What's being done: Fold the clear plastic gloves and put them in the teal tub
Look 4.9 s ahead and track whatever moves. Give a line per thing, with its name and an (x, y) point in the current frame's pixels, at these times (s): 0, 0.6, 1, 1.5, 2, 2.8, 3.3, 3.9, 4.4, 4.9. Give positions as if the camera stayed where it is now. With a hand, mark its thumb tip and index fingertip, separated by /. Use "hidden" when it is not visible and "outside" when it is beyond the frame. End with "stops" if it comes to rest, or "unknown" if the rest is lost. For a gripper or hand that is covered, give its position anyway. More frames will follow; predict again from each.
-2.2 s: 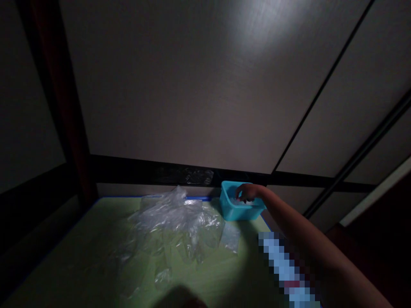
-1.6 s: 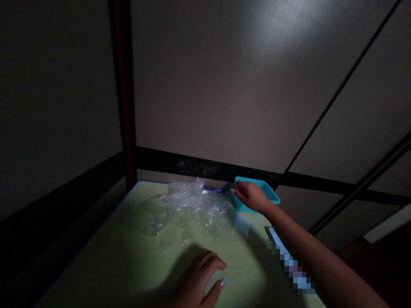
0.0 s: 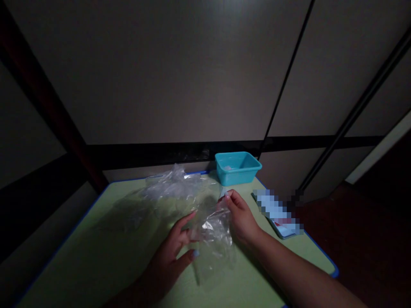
clear plastic glove: (213, 240) (198, 234) (201, 220) (197, 244) (201, 256) (192, 262) (204, 260) (201, 247) (202, 247) (204, 248)
left hand: (196, 248)/(194, 218) (173, 220)/(181, 204) (181, 228)/(181, 204) (184, 231)/(186, 211) (190, 239)/(194, 229) (178, 226)/(175, 229) (195, 253)/(197, 232) (181, 225)/(172, 231) (185, 266)/(176, 258) (189, 256)/(186, 242)
right hand: (224, 194)/(225, 204) (213, 223)/(208, 192) (218, 209)/(211, 218) (215, 207)/(217, 216) (227, 207)/(227, 196) (221, 275)/(240, 276) (217, 242)/(207, 216) (222, 258)/(216, 212) stops

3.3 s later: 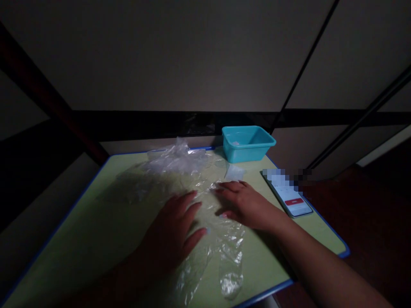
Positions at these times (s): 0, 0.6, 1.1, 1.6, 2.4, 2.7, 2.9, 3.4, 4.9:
clear plastic glove: (209, 231) (204, 221) (206, 220) (209, 222) (209, 221) (208, 222) (204, 229) (209, 233) (208, 243)
left hand: (200, 226)/(202, 206) (184, 200)/(176, 204) (190, 237)/(180, 230) (193, 229)/(190, 216) (194, 227)/(181, 226) (184, 203)/(178, 203) (181, 200)/(175, 195) (210, 267)/(214, 217) (198, 223)/(198, 194)
right hand: (222, 217)/(212, 192) (227, 231)/(221, 188) (226, 230)/(220, 189) (226, 232)/(220, 188) (226, 231)/(220, 188) (225, 235)/(219, 187) (222, 241)/(215, 189) (218, 224)/(217, 183) (212, 230)/(200, 199)

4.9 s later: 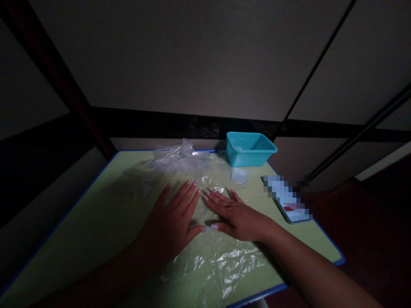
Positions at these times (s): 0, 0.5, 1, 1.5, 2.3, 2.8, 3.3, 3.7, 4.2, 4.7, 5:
clear plastic glove: (209, 242) (211, 230) (205, 225) (207, 219) (206, 225) (212, 218) (211, 229) (207, 231) (191, 226) (190, 229) (184, 237)
left hand: (200, 222)/(201, 194) (198, 244)/(205, 204) (200, 238)/(205, 201) (205, 244)/(199, 238) (200, 217)/(199, 207) (203, 267)/(220, 229) (205, 253)/(219, 219) (204, 244)/(215, 213) (172, 188)/(173, 177) (185, 220)/(192, 193) (178, 200)/(187, 183)
right hand: (213, 231)/(203, 199) (226, 229)/(211, 198) outside/(195, 272) (220, 258)/(203, 245) (228, 221)/(229, 223) (230, 210)/(235, 211) (220, 221)/(237, 236) (224, 228)/(248, 242) (223, 226)/(245, 238) (207, 263)/(199, 215) (210, 281)/(194, 223)

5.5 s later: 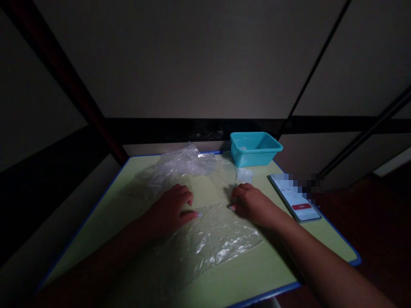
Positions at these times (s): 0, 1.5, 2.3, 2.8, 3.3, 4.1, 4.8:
clear plastic glove: (209, 238) (208, 238) (215, 223) (214, 219) (210, 225) (214, 224) (214, 221)
left hand: (196, 214)/(191, 209) (205, 226)/(210, 202) (211, 238)/(214, 245) (204, 220)/(197, 233) (195, 218)/(191, 217) (198, 225)/(197, 215) (199, 214)/(203, 212)
right hand: (234, 207)/(233, 200) outside/(213, 255) (232, 274)/(218, 255) (240, 217)/(233, 214) (241, 212)/(236, 210) (243, 209)/(234, 206) (244, 209)/(232, 198)

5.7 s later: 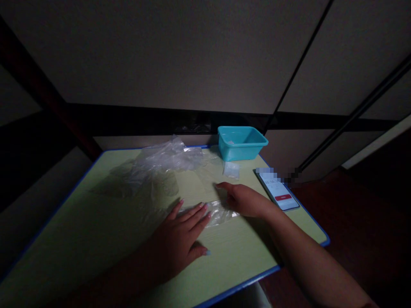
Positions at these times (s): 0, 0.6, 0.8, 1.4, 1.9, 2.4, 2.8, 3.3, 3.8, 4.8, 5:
clear plastic glove: (207, 214) (207, 212) (207, 213) (207, 215) (210, 217) (206, 213) (199, 209) (196, 208) (195, 208) stops
left hand: (205, 249)/(212, 219) (205, 253)/(218, 225) (203, 252)/(216, 227) (204, 253)/(218, 227) (205, 251)/(212, 218) (199, 252)/(208, 227) (188, 224)/(183, 215) (182, 221)/(179, 224) (178, 214)/(178, 219) (179, 222)/(172, 219) (172, 216)/(165, 220)
right hand: (230, 202)/(217, 185) (237, 212)/(216, 195) (242, 208)/(220, 191) (213, 200)/(221, 214) (217, 189)/(213, 181) (207, 213)/(202, 188) (211, 202)/(207, 183) (203, 206)/(201, 182) unknown

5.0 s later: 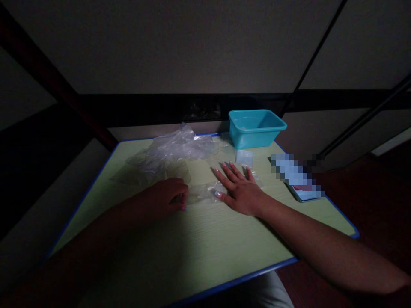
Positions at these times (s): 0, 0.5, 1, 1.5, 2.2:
clear plastic glove: (205, 193) (205, 193) (215, 194) (216, 192) (212, 199)
left hand: (186, 203)/(179, 207) (171, 205)/(170, 207) (218, 236)/(222, 197) (219, 238)/(218, 199) (212, 218)/(209, 189)

